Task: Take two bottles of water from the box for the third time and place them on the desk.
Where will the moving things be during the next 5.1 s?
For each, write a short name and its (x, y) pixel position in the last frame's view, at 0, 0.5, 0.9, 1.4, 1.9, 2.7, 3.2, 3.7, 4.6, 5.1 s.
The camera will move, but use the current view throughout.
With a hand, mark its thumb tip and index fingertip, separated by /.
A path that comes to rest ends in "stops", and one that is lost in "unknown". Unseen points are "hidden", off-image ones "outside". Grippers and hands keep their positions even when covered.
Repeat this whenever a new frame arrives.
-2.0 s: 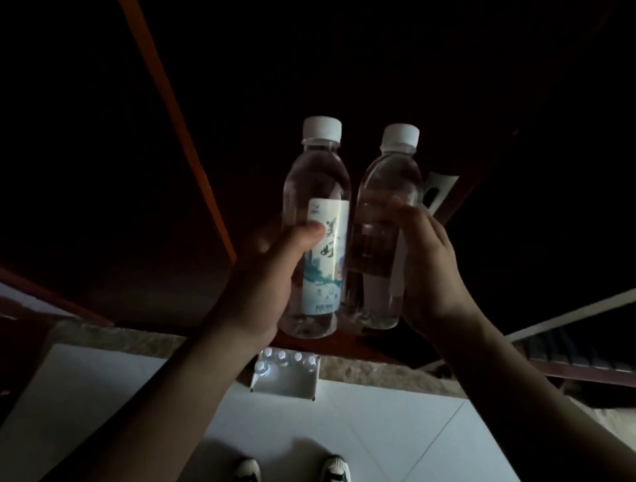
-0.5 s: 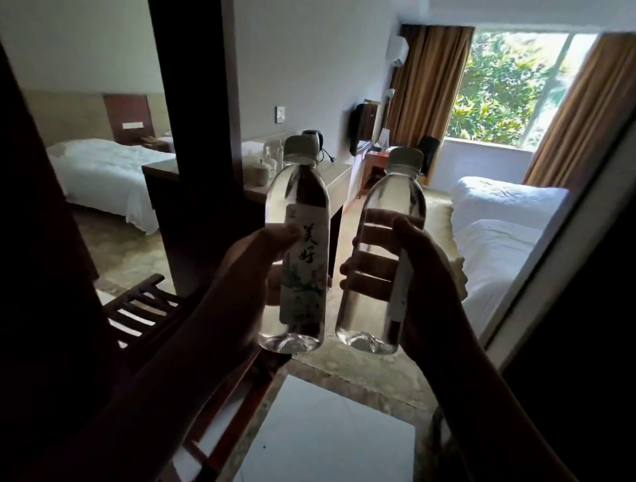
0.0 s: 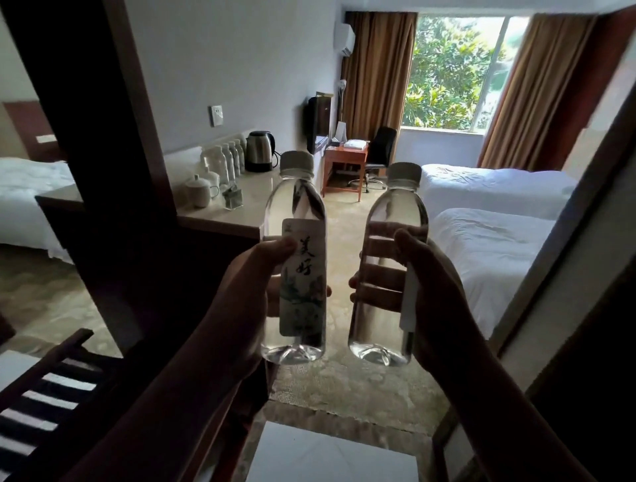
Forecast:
clear water bottle with white cap: (295, 261) (341, 173) (389, 163) (384, 146) (388, 133) (390, 121) (390, 117) (391, 116) (380, 113) (376, 112)
clear water bottle with white cap: (391, 266) (396, 184) (422, 169) (407, 151) (406, 135) (405, 125) (403, 118) (403, 118) (391, 114) (382, 113)
left hand: (295, 251)/(316, 262) (343, 161)/(352, 177) (389, 155)/(396, 165) (386, 139)/(388, 149) (389, 127)/(392, 135) (392, 120)/(393, 122) (392, 115)/(392, 117) (392, 115)/(392, 117) (383, 112)/(381, 114) (378, 112)/(376, 113)
right hand: (392, 238)/(368, 232) (397, 167)/(389, 170) (424, 155)/(418, 160) (407, 141)/(405, 143) (405, 128)/(406, 130) (403, 120)/(403, 122) (403, 114)/(403, 115) (403, 114)/(402, 115) (391, 112)/(390, 112) (381, 111)/(380, 111)

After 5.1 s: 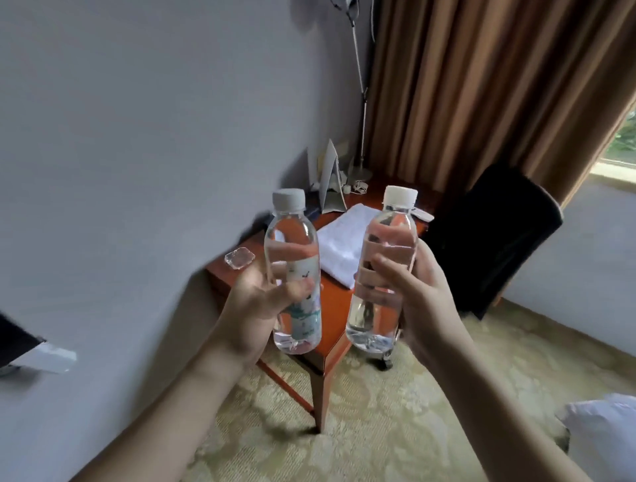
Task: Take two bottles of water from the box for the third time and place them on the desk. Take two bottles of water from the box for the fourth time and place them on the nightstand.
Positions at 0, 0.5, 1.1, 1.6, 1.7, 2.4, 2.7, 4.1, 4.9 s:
clear water bottle with white cap: (293, 274) (298, 231) (295, 259) (294, 272) (293, 274) (255, 255) (253, 256) (261, 225) hidden
clear water bottle with white cap: (384, 273) (334, 233) (308, 260) (310, 274) (310, 278) (268, 258) (263, 254) (271, 222) hidden
left hand: (311, 286)/(310, 263) (308, 258)/(298, 237) (301, 282)/(287, 273) (306, 294)/(289, 283) (303, 293)/(287, 288) (265, 274)/(249, 269) (264, 274)/(248, 270) (216, 268)/(209, 268) unknown
right hand: (372, 259)/(377, 233) (325, 232)/(331, 209) (305, 265)/(306, 250) (310, 287)/(302, 267) (309, 289)/(301, 274) (271, 272)/(270, 260) (265, 271)/(270, 259) (238, 244)/(235, 240) unknown

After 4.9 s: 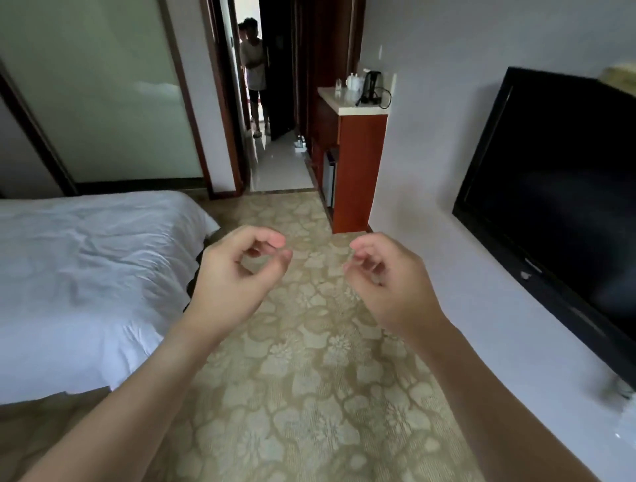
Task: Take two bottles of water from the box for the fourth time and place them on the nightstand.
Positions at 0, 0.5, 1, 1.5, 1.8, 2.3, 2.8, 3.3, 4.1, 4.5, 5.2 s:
left hand: (287, 251)/(287, 244) (278, 142)/(276, 138) (266, 105)/(263, 103) (255, 92)/(254, 88) (262, 90)/(261, 84) (261, 71)/(260, 66) (263, 65)/(262, 63) (270, 64)/(269, 63) (267, 59)/(267, 58) (276, 59)/(276, 58) (289, 76)/(289, 78)
right hand: (346, 264)/(347, 250) (303, 160)/(304, 150) (290, 113)/(291, 107) (272, 92)/(273, 86) (276, 88)/(278, 83) (272, 72)/(274, 69) (271, 66)/(273, 63) (277, 67)/(278, 65) (274, 61)/(275, 59) (283, 61)/(284, 59) (293, 78)/(294, 77)

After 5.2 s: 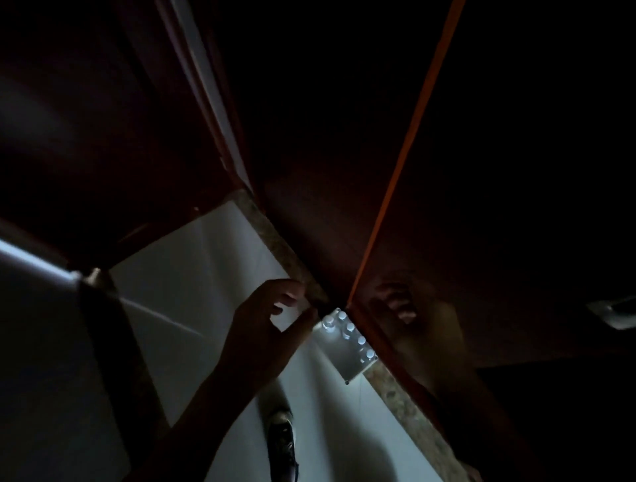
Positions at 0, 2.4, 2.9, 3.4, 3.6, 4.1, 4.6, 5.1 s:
left hand: (315, 311)/(307, 291) (483, 206)/(492, 221) unknown
right hand: (370, 305)/(378, 293) (567, 268)/(575, 241) unknown

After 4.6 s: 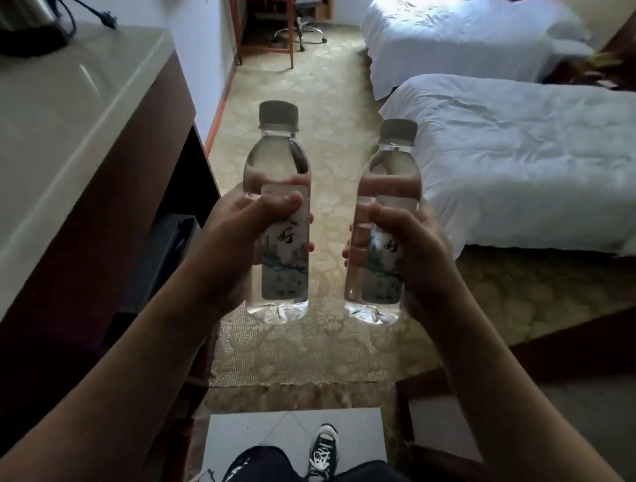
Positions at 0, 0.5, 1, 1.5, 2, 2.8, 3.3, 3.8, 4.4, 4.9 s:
clear water bottle with white cap: (278, 215) (285, 27) outside outside outside outside outside outside outside outside
clear water bottle with white cap: (385, 225) (344, 44) outside outside outside outside outside outside outside outside
left hand: (296, 205)/(303, 195) (294, 11)/(299, 21) outside outside outside outside outside outside outside outside
right hand: (365, 211)/(358, 192) (331, 27)/(334, 33) outside outside outside outside outside outside outside outside

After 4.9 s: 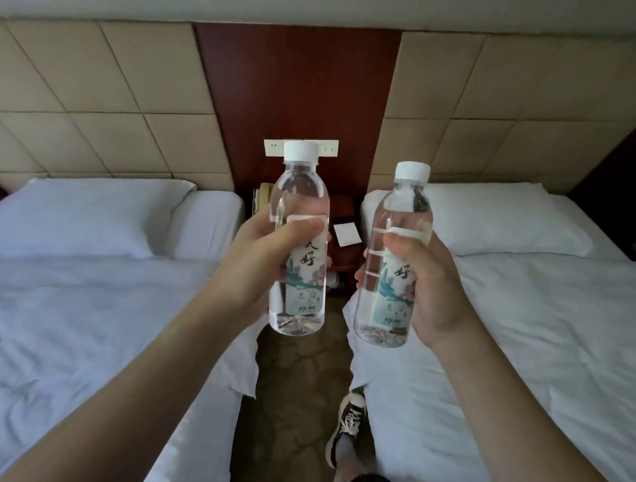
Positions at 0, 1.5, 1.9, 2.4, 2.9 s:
clear water bottle with white cap: (299, 241) (307, 161) (306, 184) (309, 191) (309, 190)
clear water bottle with white cap: (396, 256) (328, 163) (324, 183) (323, 190) (323, 189)
left hand: (324, 228)/(323, 222) (312, 168)/(309, 158) (310, 190)/(307, 182) (310, 198)/(310, 190) (310, 199)/(310, 191)
right hand: (383, 242)/(375, 226) (321, 165)/(326, 162) (318, 190)/(322, 178) (316, 196)/(322, 188) (317, 198)/(319, 189)

